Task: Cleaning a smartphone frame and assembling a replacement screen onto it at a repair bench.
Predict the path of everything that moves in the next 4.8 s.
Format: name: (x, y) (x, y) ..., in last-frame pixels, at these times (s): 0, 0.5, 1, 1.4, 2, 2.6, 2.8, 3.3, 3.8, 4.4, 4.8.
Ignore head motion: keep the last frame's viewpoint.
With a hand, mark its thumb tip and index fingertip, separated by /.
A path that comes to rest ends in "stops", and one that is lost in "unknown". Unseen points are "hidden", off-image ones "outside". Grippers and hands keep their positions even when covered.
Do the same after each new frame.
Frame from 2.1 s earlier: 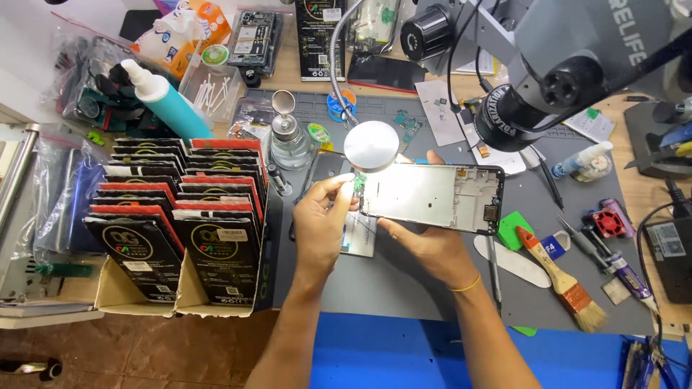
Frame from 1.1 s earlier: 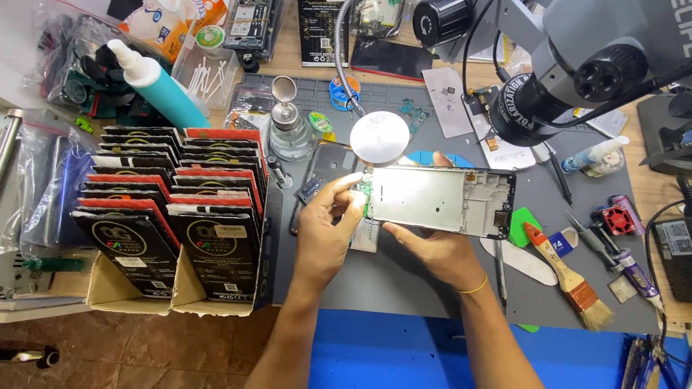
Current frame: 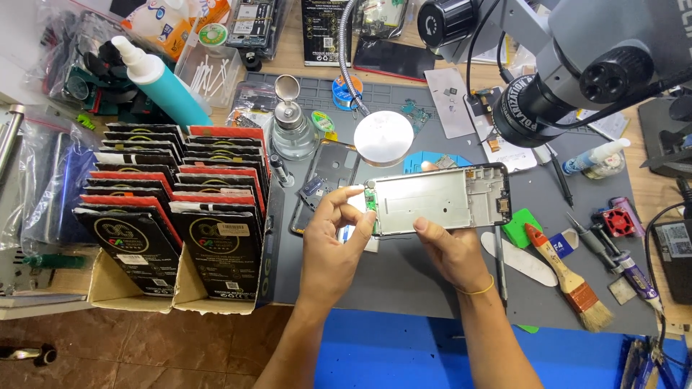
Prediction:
left hand: (373, 215)/(362, 189) (369, 213)/(363, 192) (371, 214)/(362, 192) (370, 217)/(365, 196) (372, 217)/(367, 198) (367, 213)/(369, 218) (369, 213)/(369, 218) (369, 211)/(368, 204) (364, 211)/(366, 214) (366, 214)/(365, 214) (372, 216)/(368, 195)
right hand: (416, 219)/(431, 168) (408, 221)/(436, 170) (411, 219)/(435, 169) (414, 221)/(439, 170) (421, 214)/(422, 182) (422, 218)/(426, 193) (417, 218)/(422, 192) (415, 216)/(421, 191) (411, 215)/(421, 186) (412, 216)/(419, 199) (408, 221)/(413, 196)

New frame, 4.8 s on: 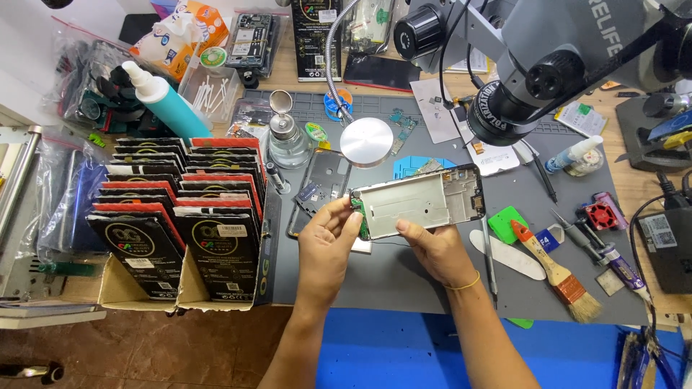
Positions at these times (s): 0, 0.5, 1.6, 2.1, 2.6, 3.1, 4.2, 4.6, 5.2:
silver smartphone frame: (418, 202) (393, 241) (371, 246) (372, 248) (374, 251) (375, 255) (383, 257) (383, 265) (390, 271)
small green circuit board: (360, 216) (347, 201) (360, 195) (361, 198) (363, 200) (365, 204) (364, 205) (370, 213) (381, 221)
slim metal craft knife: (488, 255) (488, 255) (488, 255) (488, 255) (488, 255) (488, 255) (487, 238) (493, 235) (478, 236)
left hand: (362, 214)/(358, 196) (338, 208)/(337, 187) (361, 194)/(368, 186) (363, 196)/(368, 188) (363, 200)/(363, 196) (363, 201)/(369, 196) (359, 204)/(368, 199) (368, 210)/(377, 202) (380, 218)/(387, 212)
right hand: (397, 219)/(400, 196) (467, 233)/(436, 220) (399, 278)/(396, 254) (401, 276)/(397, 254) (405, 281)/(399, 257) (406, 286)/(400, 262) (484, 264)/(493, 248) (492, 257)/(487, 241) (442, 236)/(434, 222)

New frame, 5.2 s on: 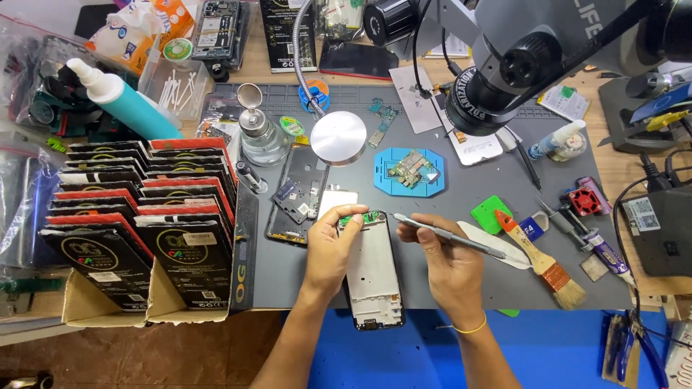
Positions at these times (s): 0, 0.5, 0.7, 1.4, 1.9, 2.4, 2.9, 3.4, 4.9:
small green circuit board: (361, 218) (362, 219) (362, 218) (363, 220) (362, 219) (361, 220) (361, 223) (346, 226) (359, 220)
slim metal craft knife: (454, 237) (446, 241) (443, 240) (433, 234) (433, 236) (450, 222) stops
right hand: (422, 232)/(415, 218) (399, 227)/(405, 224) (397, 227)/(401, 223) (390, 224)/(395, 218) (390, 226)/(393, 221) (411, 218)/(411, 218) (420, 217)/(417, 216) (417, 221)/(414, 219) (422, 219)/(419, 218)

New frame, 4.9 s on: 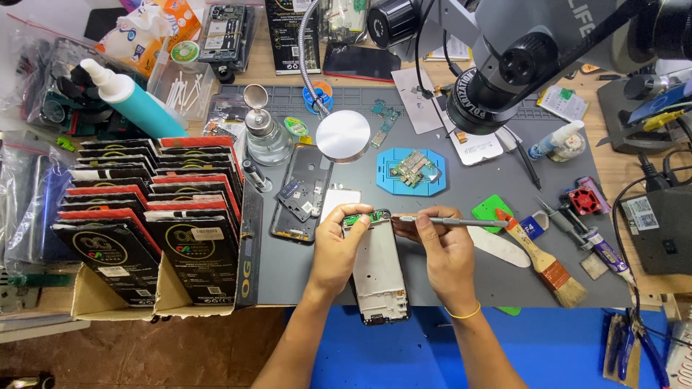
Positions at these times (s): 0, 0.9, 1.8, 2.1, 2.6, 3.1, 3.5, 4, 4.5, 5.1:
silver smartphone frame: (377, 267) (375, 268) (375, 267) (377, 267) (377, 266) (374, 275) (371, 276) (375, 278) (379, 300) (396, 323)
small green circuit board: (362, 218) (360, 219) (360, 218) (361, 217) (361, 217) (367, 224) (364, 228) (366, 225) (387, 252) (404, 275)
slim metal craft knife: (456, 221) (451, 230) (450, 230) (450, 239) (445, 240) (445, 212) (415, 206) (486, 220) (501, 232) (501, 232)
left hand: (366, 217)/(370, 206) (364, 217)/(369, 209) (364, 218)/(370, 209) (364, 217)/(369, 208) (364, 217)/(368, 207) (371, 223)/(371, 212) (371, 227)/(371, 212) (370, 221)/(370, 207) (394, 260)/(391, 228) (411, 286)/(403, 235)
right hand: (425, 216)/(422, 216) (406, 219)/(411, 219) (408, 221)/(411, 221) (407, 222)/(413, 225) (403, 223)/(409, 225) (408, 223)/(404, 215) (389, 230)/(392, 225) (489, 233)/(498, 226) (419, 258)/(413, 245) (423, 275)/(419, 269)

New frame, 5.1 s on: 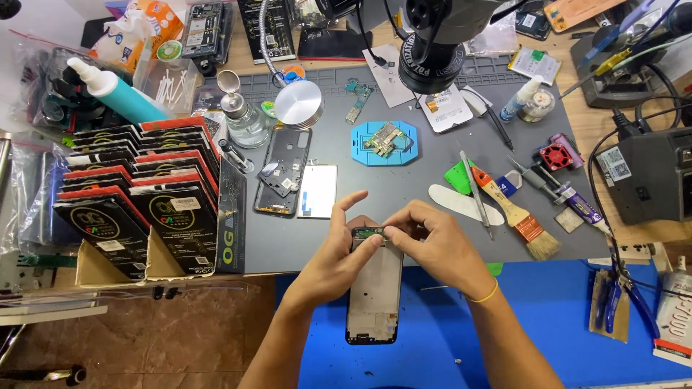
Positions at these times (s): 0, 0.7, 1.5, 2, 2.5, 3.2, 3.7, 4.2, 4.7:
silver smartphone frame: (375, 285) (376, 267) (368, 269) (372, 242) (376, 237) stops
small green circuit board: (369, 232) (388, 218) (379, 226) (405, 208) (415, 208) stops
black OG screen package: (267, 29) (267, 29) (267, 29) (267, 29) (267, 29) (267, 29) (267, 29) outside (259, 47)
left hand: (376, 241)/(367, 196) (366, 222)/(368, 213) (367, 222)/(372, 213) (334, 205)/(324, 177) (307, 208)/(314, 210) (298, 216)/(294, 200) (282, 217)/(285, 205) (275, 216)/(278, 202) (275, 217)/(275, 204)
right hand: (388, 232)/(386, 227) (406, 218)/(400, 216) (389, 227)/(387, 225) (414, 212)/(408, 213) (414, 203)/(421, 198) (313, 128)/(320, 91) (272, 40)/(292, 22) (300, 26)/(300, 25) (290, 50)/(309, 16)

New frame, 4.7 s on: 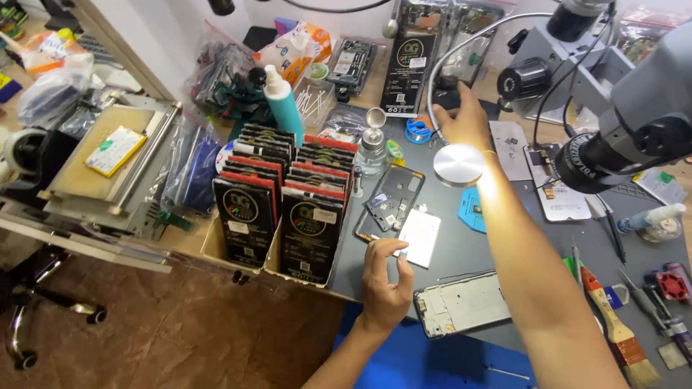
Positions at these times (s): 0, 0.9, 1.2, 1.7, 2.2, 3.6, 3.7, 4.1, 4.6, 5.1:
silver smartphone frame: (467, 304) (467, 304) (467, 304) (467, 304) (467, 304) (467, 304) (467, 304) (467, 304) (467, 304) (484, 303)
black OG screen package: (311, 238) (311, 238) (311, 238) (306, 251) (558, 357) outside outside outside stops
replacement phone screen: hidden hidden hidden hidden hidden (555, 369) (552, 364) (592, 342) (531, 337) (603, 342)
left hand: (400, 258)/(405, 246) (399, 256)/(398, 249) (397, 257)/(395, 244) (360, 261)/(359, 233) (410, 293)/(417, 276) outside/(503, 354) outside/(500, 352) outside/(504, 375) (527, 356)/(525, 339) (478, 331)/(483, 278)
right hand: (436, 107)/(460, 83) (369, 237)/(367, 230) (364, 240)/(363, 233) (310, 252)/(336, 244) (553, 361)/(574, 343) (568, 374)/(564, 371) (566, 373)/(565, 358) (641, 346)/(640, 332) (545, 339)/(533, 316) (619, 325)/(608, 317)

